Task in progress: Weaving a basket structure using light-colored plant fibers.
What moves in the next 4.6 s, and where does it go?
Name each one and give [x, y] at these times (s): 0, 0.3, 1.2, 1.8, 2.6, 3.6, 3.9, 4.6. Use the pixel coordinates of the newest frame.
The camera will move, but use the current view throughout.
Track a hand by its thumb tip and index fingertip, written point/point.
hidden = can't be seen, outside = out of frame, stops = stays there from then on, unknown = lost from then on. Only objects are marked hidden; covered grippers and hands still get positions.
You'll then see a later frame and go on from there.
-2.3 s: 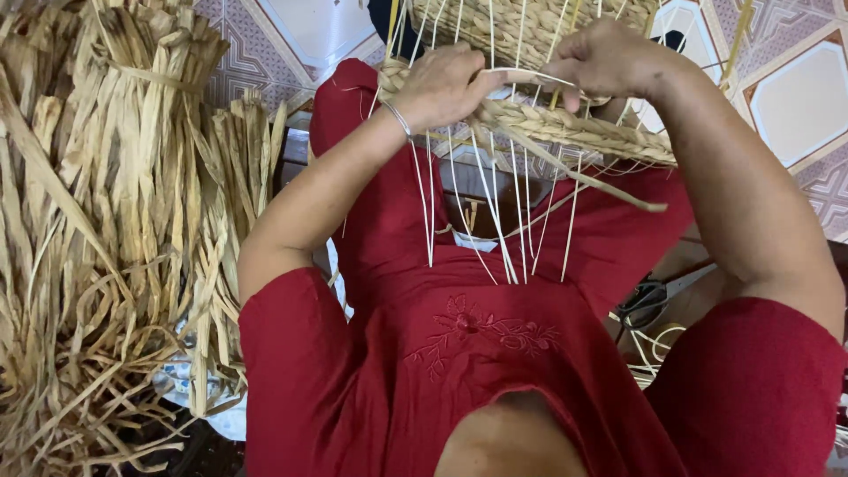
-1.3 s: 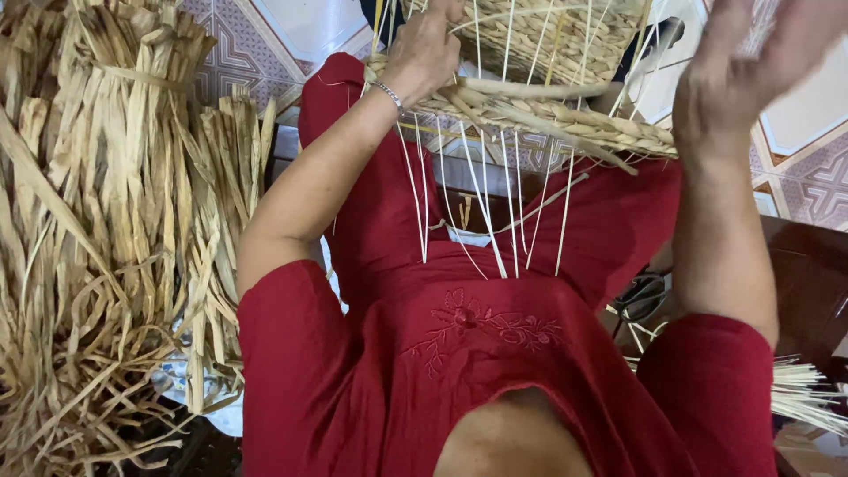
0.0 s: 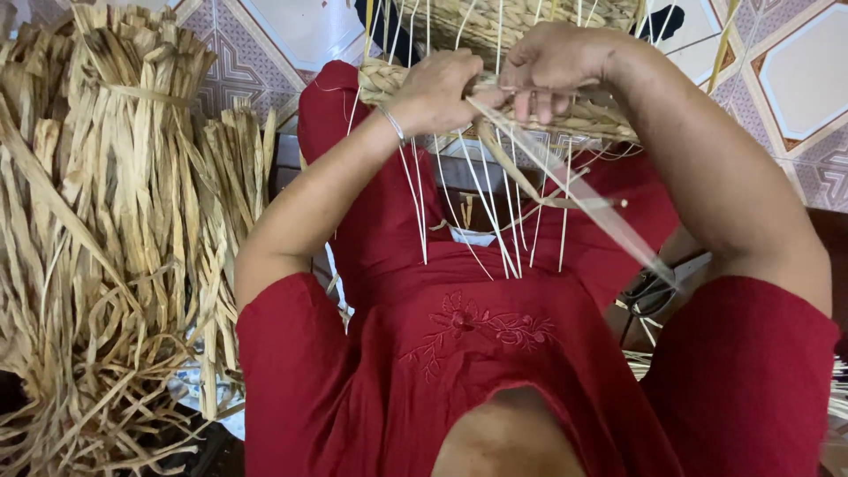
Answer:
left hand: [497, 111]/[466, 97] [480, 93]/[474, 82] [481, 72]/[480, 62] [514, 120]/[490, 104] [488, 60]/[480, 51] [476, 15]/[477, 55] [484, 68]/[486, 59] [496, 71]/[507, 71]
right hand: [514, 83]/[512, 95] [499, 75]/[511, 85] [542, 152]/[552, 143] [559, 69]/[574, 81] [543, 110]/[558, 121] [611, 96]/[611, 86] [561, 101]/[573, 100] [586, 118]/[580, 118]

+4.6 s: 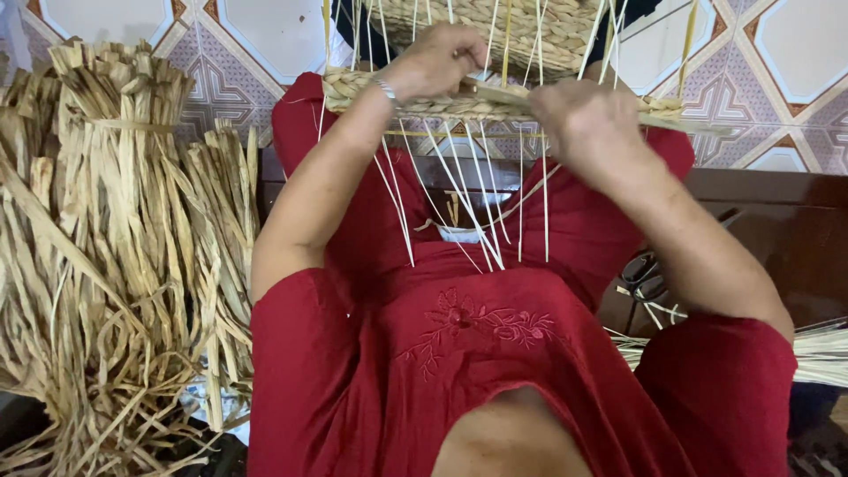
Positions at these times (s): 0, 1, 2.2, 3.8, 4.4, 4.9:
partly woven basket frame with spokes: [501, 102] [495, 105] [495, 105] [458, 95] [457, 94] [471, 117]
long dried fiber strip: hidden hidden hidden hidden [268, 176] [413, 180]
left hand: [467, 66]/[478, 65] [475, 78]/[494, 49] [472, 66]/[468, 49] [183, 177]/[180, 176] [265, 209]/[254, 209] [364, 216]/[347, 204]
right hand: [559, 103]/[553, 103] [526, 25]/[529, 25] [530, 97]/[560, 111] [593, 116]/[603, 123] [591, 119]/[604, 117] [491, 136]/[472, 130]

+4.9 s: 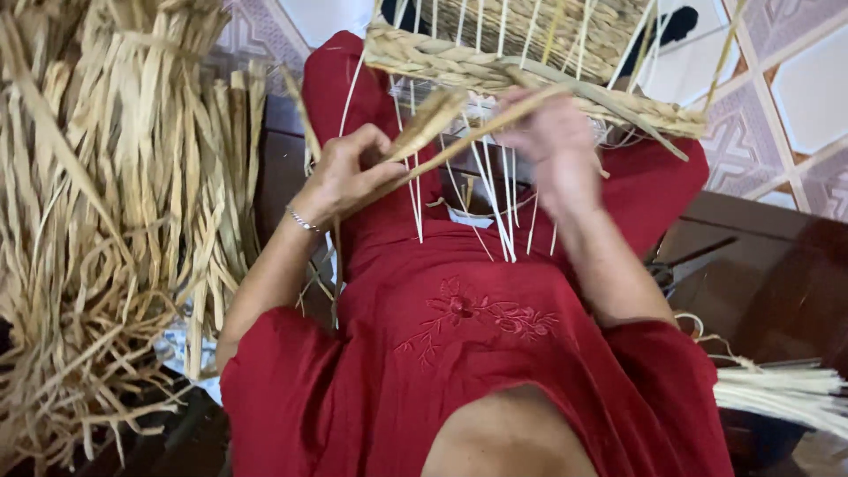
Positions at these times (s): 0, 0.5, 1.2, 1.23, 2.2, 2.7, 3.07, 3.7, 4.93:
partly woven basket frame with spokes: [533, 82] [538, 82] [550, 81] [550, 81] [541, 82] [533, 89] [537, 83] [533, 86] [538, 93]
long dried fiber strip: [457, 143] [541, 130] [668, 110] [669, 109] [664, 147] [662, 162] [649, 175] [565, 133] [580, 55]
left hand: [403, 173]/[386, 159] [474, 62]/[471, 58] [525, 73]/[509, 69] [524, 71]/[508, 68] [523, 54]/[528, 26] [516, 57]/[524, 60] [550, 37]/[515, 58] [542, 37]/[536, 7] [552, 93]/[538, 81]

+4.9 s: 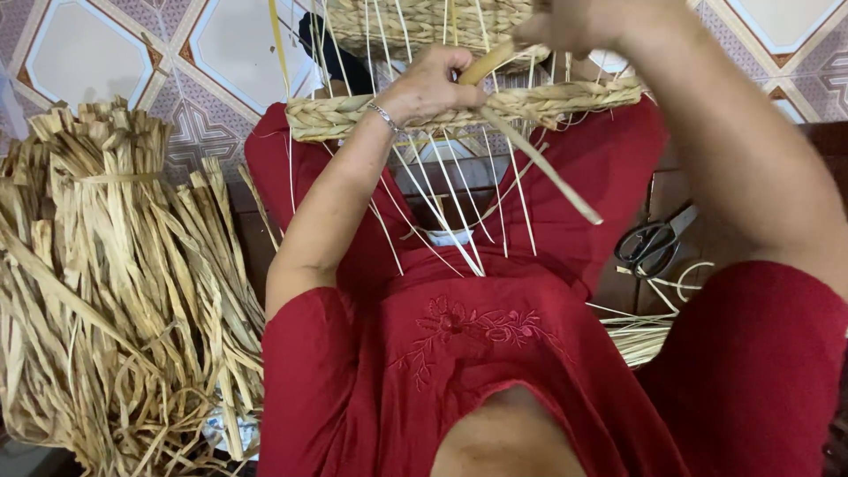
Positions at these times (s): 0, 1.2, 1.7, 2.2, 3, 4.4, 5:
partly woven basket frame with spokes: [466, 106] [461, 105] [459, 106] [459, 106] [456, 100] [457, 104] [453, 92]
long dried fiber strip: [497, 58] [537, 66] [629, 159] hidden hidden [566, 184] [559, 181]
long dried fiber strip: hidden hidden hidden hidden [327, 176] [327, 176] [321, 232]
left hand: [484, 99]/[468, 93] [482, 85]/[475, 79] [465, 57]/[456, 24] [479, 97]/[472, 96] [483, 66]/[477, 41] [499, 65]/[485, 26] [373, 145]/[365, 150]
right hand: [523, 37]/[557, 44] [534, 74]/[547, 60] [509, 109]/[522, 82] [510, 77]/[506, 63] [502, 72]/[500, 69] [530, 82]/[537, 95] [556, 87]/[572, 85]

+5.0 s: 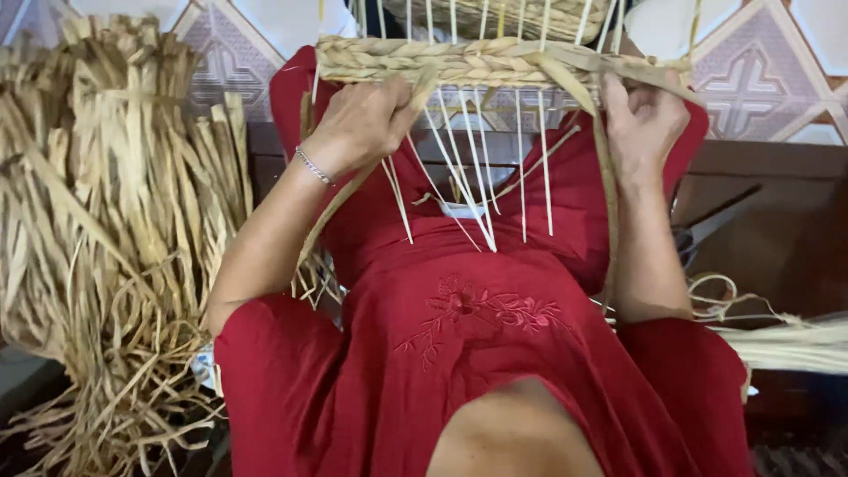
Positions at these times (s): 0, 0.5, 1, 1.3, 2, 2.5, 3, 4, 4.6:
partly woven basket frame with spokes: [501, 66] [487, 75] [490, 80] [496, 79] [487, 82] [480, 86] [488, 86] [483, 82] [481, 82]
long dried fiber strip: [604, 166] [604, 166] [604, 166] [608, 195] [600, 188] [600, 188] [601, 188] [583, 47] [751, 99]
long dried fiber strip: [347, 192] [611, 139] [661, 154] [694, 164] [651, 114] [679, 98] [723, 144] [658, 182] [617, 135]
left hand: [411, 110]/[401, 114] [516, 60]/[519, 54] [521, 58]/[517, 49] [521, 70]/[512, 68] [525, 45]/outside [541, 41]/[531, 42] [548, 53]/[543, 47] [561, 89]/[532, 76] [538, 67]/[529, 64]
right hand: [613, 75]/[629, 75] [833, 99]/[782, 95] unknown

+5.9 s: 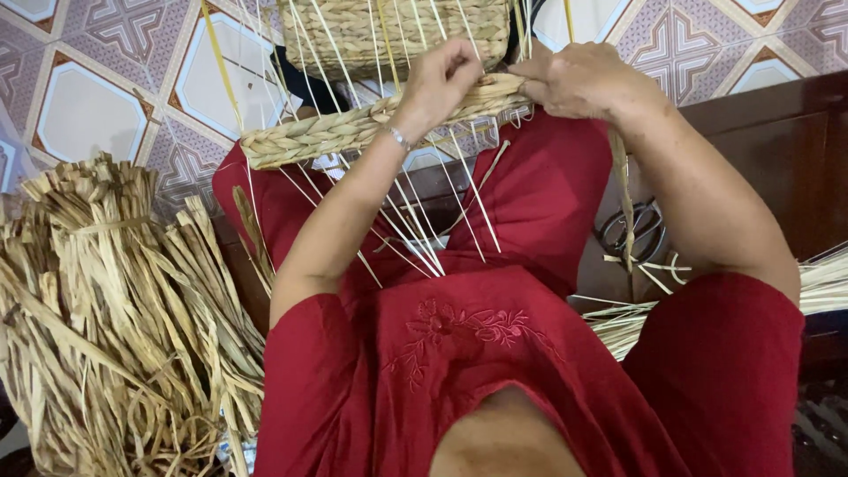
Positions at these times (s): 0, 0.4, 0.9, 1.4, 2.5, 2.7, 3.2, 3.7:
long dried fiber strip: [620, 166] [688, 89] [597, 168] [553, 124] [644, 121] [579, 36] [628, 26] [510, 24]
long dried fiber strip: hidden [510, 69] [508, 68] [505, 74] [645, 276] [538, 99] [568, 136] [598, 174]
left hand: [478, 68]/[478, 67] [483, 93]/[494, 52] [502, 92]/[486, 77] [483, 93]/[474, 89] [479, 58]/[477, 40] [500, 45]/[492, 51] [502, 105]/[499, 83] [491, 73]/[489, 39]
right hand: [527, 89]/[512, 66] [528, 67]/[534, 50] [531, 52]/[544, 67] [508, 70]/[542, 47] [527, 101]/[526, 77] [543, 60]/[538, 63] [522, 64]/[534, 45] [685, 14]/outside

